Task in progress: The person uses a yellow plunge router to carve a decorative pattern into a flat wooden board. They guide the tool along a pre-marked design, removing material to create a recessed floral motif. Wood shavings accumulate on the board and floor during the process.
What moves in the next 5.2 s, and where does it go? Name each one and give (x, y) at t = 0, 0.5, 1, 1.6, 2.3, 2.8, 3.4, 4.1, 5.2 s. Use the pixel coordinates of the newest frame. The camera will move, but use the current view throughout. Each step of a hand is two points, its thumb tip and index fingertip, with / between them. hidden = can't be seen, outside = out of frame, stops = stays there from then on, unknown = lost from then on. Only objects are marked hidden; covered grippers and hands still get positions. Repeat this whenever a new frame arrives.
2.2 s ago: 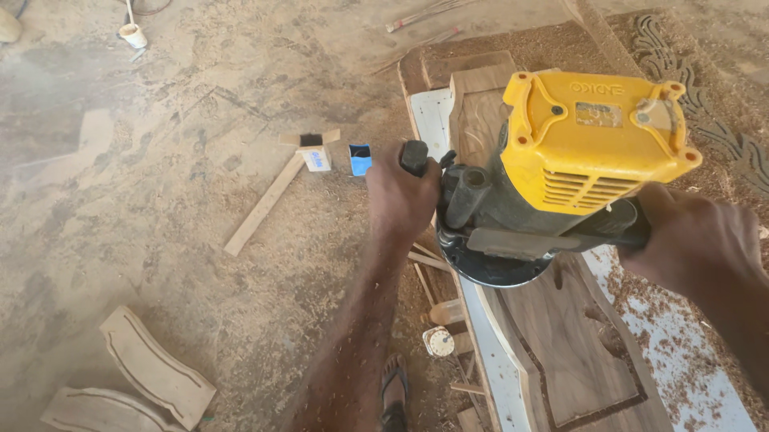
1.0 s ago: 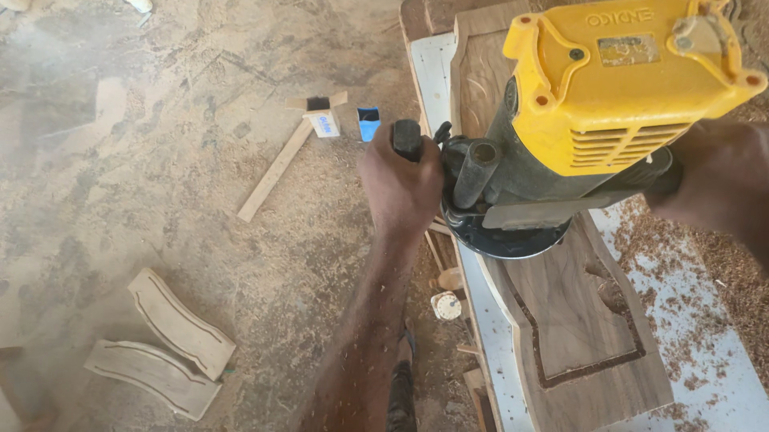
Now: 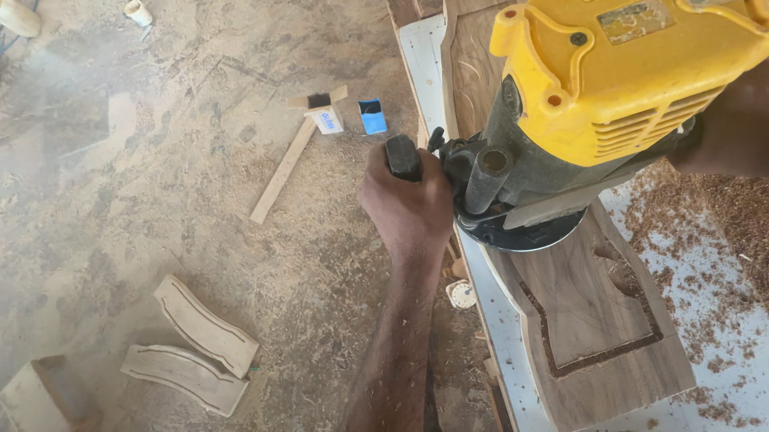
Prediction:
yellow and black plunge router: (584, 134) (589, 131) (570, 113) (561, 103) (545, 124) (543, 134) (545, 147) (566, 149) (574, 146)
left hand: (419, 153)/(419, 165) (420, 152)/(420, 165) (413, 126)/(409, 134) (411, 101)/(403, 106) (395, 121)/(390, 134) (384, 136)/(380, 145) (382, 148)/(378, 157) (382, 155)/(381, 167) (354, 178)/(351, 194)
right hand: (653, 122)/(663, 109) (652, 119)/(659, 106) (651, 115)/(657, 104) (658, 151)/(689, 118) (649, 168)/(669, 113) (643, 164)/(670, 129) (643, 155)/(661, 127) (679, 170)/(684, 117) (673, 152)/(668, 93)

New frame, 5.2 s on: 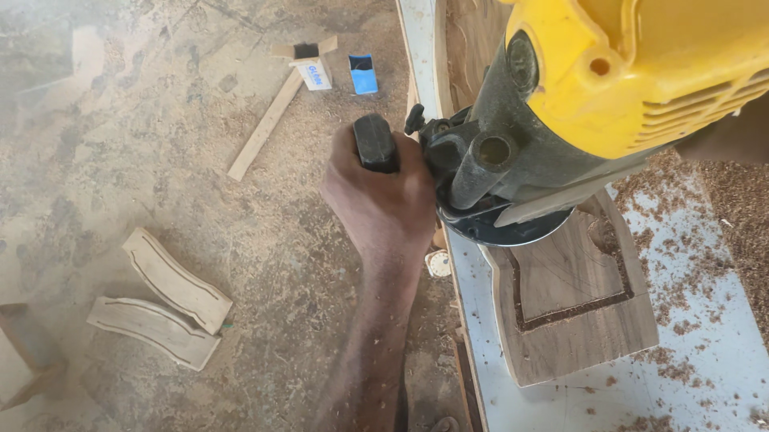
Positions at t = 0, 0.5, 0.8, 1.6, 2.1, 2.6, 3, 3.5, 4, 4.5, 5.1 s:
yellow and black plunge router: (589, 120) (578, 108) (560, 98) (530, 104) (524, 101) (530, 100) (534, 97) (553, 88) (578, 73) (593, 54) (572, 48)
left hand: (395, 136)/(392, 151) (394, 130)/(393, 144) (388, 115)/(389, 133) (390, 107)/(383, 122) (391, 96)/(387, 103) (411, 86)/(394, 103) (420, 92)/(410, 95) (426, 81)/(418, 104) (426, 78)/(425, 94) (442, 60)/(439, 76) (428, 54)/(425, 72)
right hand: (670, 133)/(673, 78) (656, 120)/(662, 70) (649, 117)/(658, 68) (649, 130)/(675, 99) (651, 145)/(685, 109) (676, 147)/(712, 119) (680, 153)/(714, 115) (695, 165)/(731, 128) (696, 157)/(721, 118) (694, 133)/(719, 110) (682, 126)/(705, 98)

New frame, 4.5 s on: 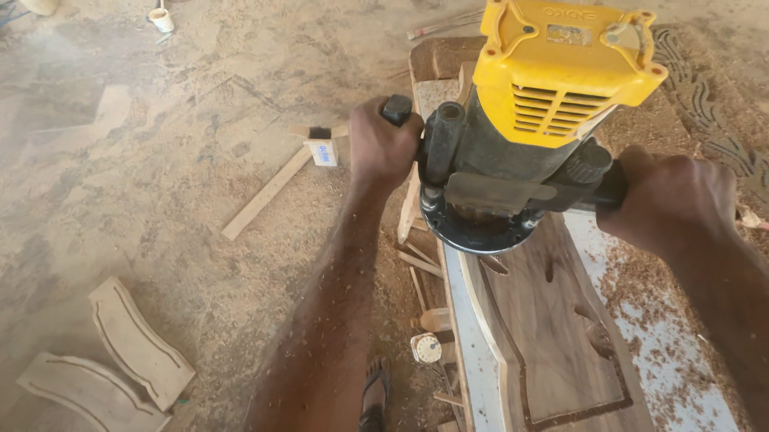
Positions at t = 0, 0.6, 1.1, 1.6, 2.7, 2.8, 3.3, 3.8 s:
yellow and black plunge router: (526, 132) (510, 125) (516, 128) (513, 133) (526, 136) (526, 130) (534, 151) (547, 157)
left hand: (412, 117)/(408, 128) (401, 110)/(397, 122) (393, 116)/(390, 128) (398, 117)/(393, 126) (399, 121)/(394, 133) (402, 114)/(395, 120) (402, 135)/(396, 143) (406, 135)/(403, 138)
right hand: (609, 207)/(626, 192) (598, 199)/(613, 180) (604, 209)/(623, 184) (596, 202)/(614, 188) (606, 211)/(627, 190) (607, 205)/(628, 185) (615, 222)/(637, 209) (623, 226)/(649, 214)

